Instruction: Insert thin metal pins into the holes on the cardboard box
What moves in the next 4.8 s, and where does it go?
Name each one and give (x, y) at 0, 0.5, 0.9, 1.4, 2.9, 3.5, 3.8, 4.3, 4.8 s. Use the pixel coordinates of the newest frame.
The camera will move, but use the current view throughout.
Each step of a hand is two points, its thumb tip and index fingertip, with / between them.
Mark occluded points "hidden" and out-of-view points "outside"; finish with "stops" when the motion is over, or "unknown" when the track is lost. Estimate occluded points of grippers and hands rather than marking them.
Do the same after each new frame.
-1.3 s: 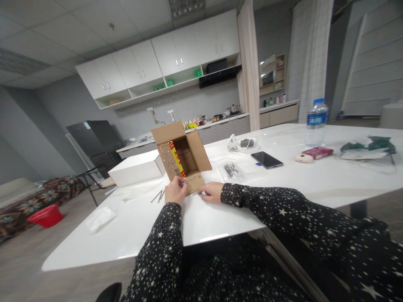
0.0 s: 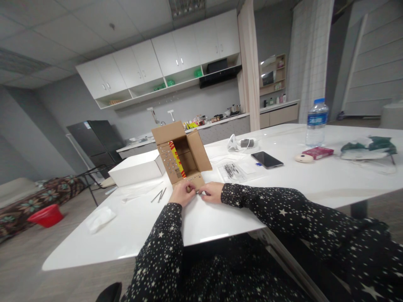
left hand: (193, 190)/(195, 190) (185, 184)/(184, 182) (184, 184)/(184, 183) (186, 183)/(184, 182) (192, 190)/(193, 190) (186, 185)/(185, 182) (186, 185)/(186, 182) (186, 183)/(185, 182) (184, 179)/(182, 178)

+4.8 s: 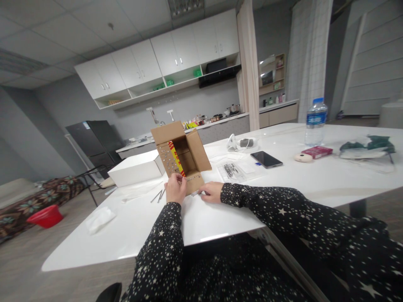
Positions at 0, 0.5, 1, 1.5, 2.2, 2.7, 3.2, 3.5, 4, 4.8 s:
left hand: (184, 179)/(182, 178) (190, 185)/(189, 185) (193, 190)/(193, 189) (187, 184)/(186, 182) (186, 181)/(186, 180) (186, 180)/(185, 180) (184, 180)/(184, 178) (190, 184)/(191, 183) (191, 187)/(193, 185) (188, 181)/(188, 180)

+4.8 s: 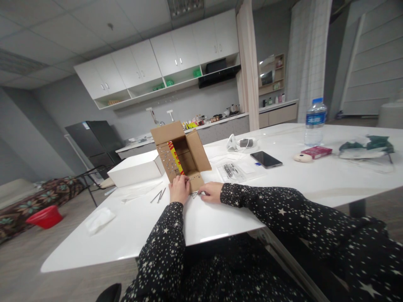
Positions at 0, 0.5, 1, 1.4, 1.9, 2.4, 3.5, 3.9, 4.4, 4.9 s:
left hand: (188, 181)/(188, 180) (187, 178)/(187, 178) (187, 179)/(187, 179) (188, 178)/(187, 178) (194, 186)/(194, 185) (188, 181)/(189, 180) (191, 179)/(190, 178) (188, 177)/(187, 177) (192, 181)/(192, 179) (194, 189)/(195, 188)

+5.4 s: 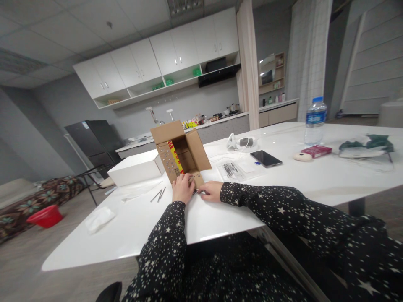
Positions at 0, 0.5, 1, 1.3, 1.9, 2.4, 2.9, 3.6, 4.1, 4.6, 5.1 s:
left hand: (193, 182)/(192, 177) (192, 179)/(192, 178) (189, 176)/(190, 175) (188, 176)/(188, 175) (194, 183)/(195, 182) (193, 182)/(194, 180) (185, 178)/(186, 176) (184, 178)/(184, 178) (180, 181)/(181, 181) stops

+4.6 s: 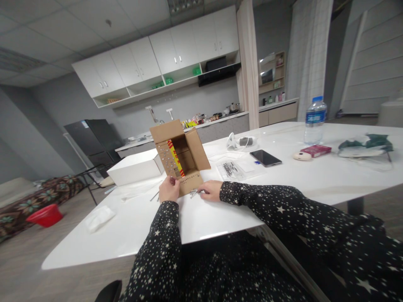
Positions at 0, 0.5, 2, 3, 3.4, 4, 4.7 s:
left hand: (177, 182)/(177, 182) (179, 182)/(179, 182) (193, 188)/(193, 189) (194, 189)/(194, 190) (194, 187)/(193, 189) (186, 179)/(185, 178) (182, 180)/(183, 178)

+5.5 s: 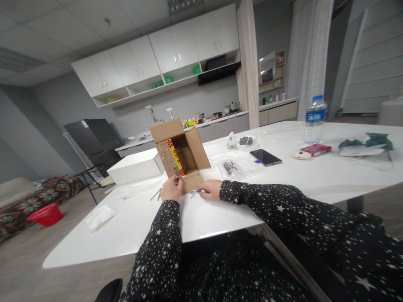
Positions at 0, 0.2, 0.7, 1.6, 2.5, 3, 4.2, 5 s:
left hand: (181, 180)/(181, 180) (179, 180)/(180, 180) (179, 182)/(180, 181) (180, 183)/(181, 180) (181, 180)/(180, 179) (181, 179)/(180, 180) (178, 182)/(178, 181) (195, 189)/(196, 190)

